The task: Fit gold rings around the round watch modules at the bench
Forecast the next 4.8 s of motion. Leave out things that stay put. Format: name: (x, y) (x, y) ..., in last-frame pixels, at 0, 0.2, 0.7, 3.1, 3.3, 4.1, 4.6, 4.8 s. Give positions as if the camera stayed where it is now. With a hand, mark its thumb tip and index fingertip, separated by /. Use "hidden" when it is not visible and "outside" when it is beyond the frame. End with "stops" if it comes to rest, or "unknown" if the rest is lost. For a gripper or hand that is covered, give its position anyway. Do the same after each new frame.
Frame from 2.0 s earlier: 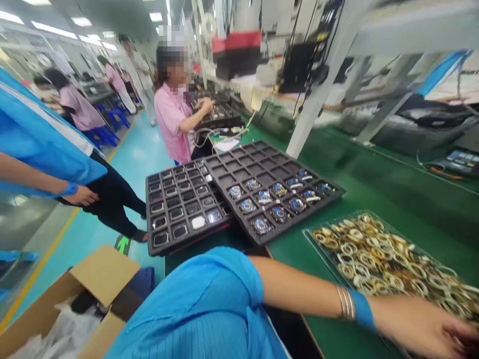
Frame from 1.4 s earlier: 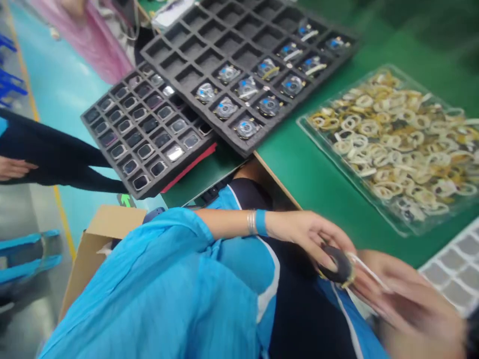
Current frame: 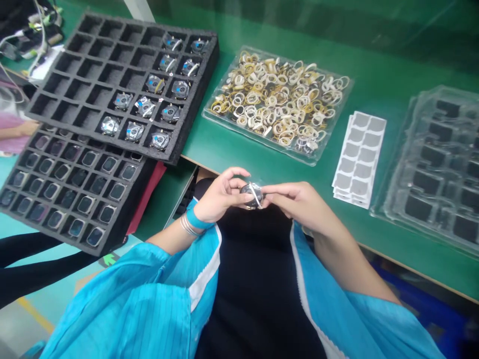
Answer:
round watch module with blue sticker: (251, 195) (244, 201) (88, 56) hidden hidden (142, 67) stops
white elastic ring: (255, 194) (245, 200) (127, 76) hidden hidden hidden hidden hidden
gold-rimmed watch face: hidden hidden hidden hidden hidden (354, 153) (346, 145) (324, 146)
left hand: (256, 198)/(247, 176) (244, 201)/(244, 186) (119, 77)/(114, 68) unknown
right hand: (267, 196)/(254, 191) (275, 187)/(268, 182) (273, 181)/(269, 179) unknown

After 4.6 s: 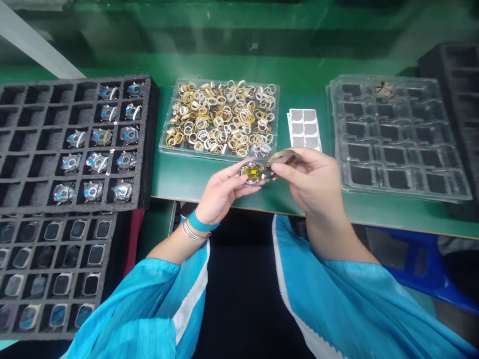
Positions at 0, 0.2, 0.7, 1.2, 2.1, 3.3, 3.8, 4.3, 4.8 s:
round watch module with yellow interior: (254, 173) (254, 175) (254, 177) (253, 176) (245, 179) (249, 178) (247, 179) (245, 180) (254, 179)
gold-rimmed watch face: (281, 158) (266, 162) (263, 166) (260, 169) (249, 183) (248, 177) (246, 177) (244, 178) (254, 175)
left hand: (252, 174)/(256, 159) (252, 177)/(258, 164) (258, 177)/(264, 165) (257, 173)/(260, 162) (250, 174)/(252, 163) (253, 181)/(253, 159) (252, 184)/(253, 163) (249, 185)/(251, 164) (252, 178)/(260, 163)
right hand: (270, 166)/(273, 157) (259, 166)/(265, 160) (258, 166)/(259, 163) (256, 166)/(255, 164) (250, 191)/(247, 183) (252, 186)/(252, 165) (251, 187)/(250, 168) (250, 185)/(248, 169) (257, 179)/(258, 181)

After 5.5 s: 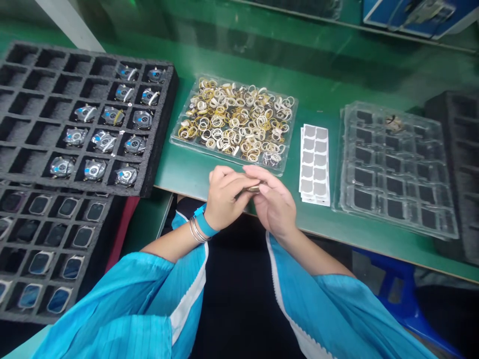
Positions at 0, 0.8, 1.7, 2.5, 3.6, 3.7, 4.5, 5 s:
round watch module with yellow interior: (252, 188) (257, 189) (256, 188) (220, 168) (275, 136) (276, 135) (273, 135) (277, 124)
gold-rimmed watch face: (252, 187) (257, 188) (256, 187) (220, 168) (275, 136) (276, 135) (273, 135) (277, 124)
gold elastic ring: hidden hidden hidden (268, 123) (288, 117) (287, 117) (294, 125) (281, 124)
left hand: (256, 186)/(257, 183) (259, 186)/(262, 185) (255, 190)/(259, 185) (224, 168)/(223, 154) (289, 139)/(283, 117) (287, 143)/(283, 120) (285, 139)/(275, 130) (284, 125)/(274, 113)
right hand: (258, 184)/(250, 173) (263, 188)/(254, 169) (249, 189)/(246, 174) (270, 120)/(272, 126) (292, 117)/(284, 118) (292, 118)/(284, 121) (307, 115)/(299, 133) (266, 139)/(265, 136)

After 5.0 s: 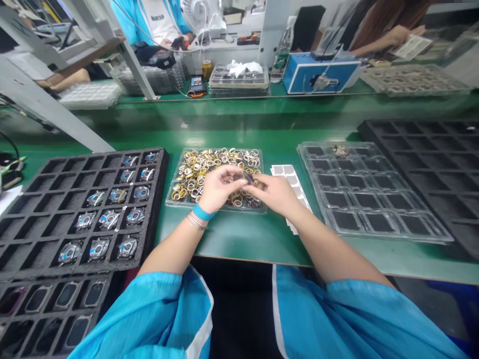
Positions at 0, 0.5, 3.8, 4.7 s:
round watch module with yellow interior: (246, 179) (231, 175) hidden (113, 195)
gold-rimmed watch face: (246, 179) (232, 175) hidden hidden
gold elastic ring: (249, 179) (233, 175) hidden (115, 195)
round watch module with yellow interior: hidden hidden outside (251, 233)
gold-rimmed watch face: hidden hidden outside (275, 224)
left hand: (249, 183)/(241, 173) (241, 172)/(227, 171) (272, 221)/(257, 193) (250, 241)/(259, 219)
right hand: (242, 191)/(242, 188) (240, 190)/(250, 158) outside (263, 229)/(264, 223)

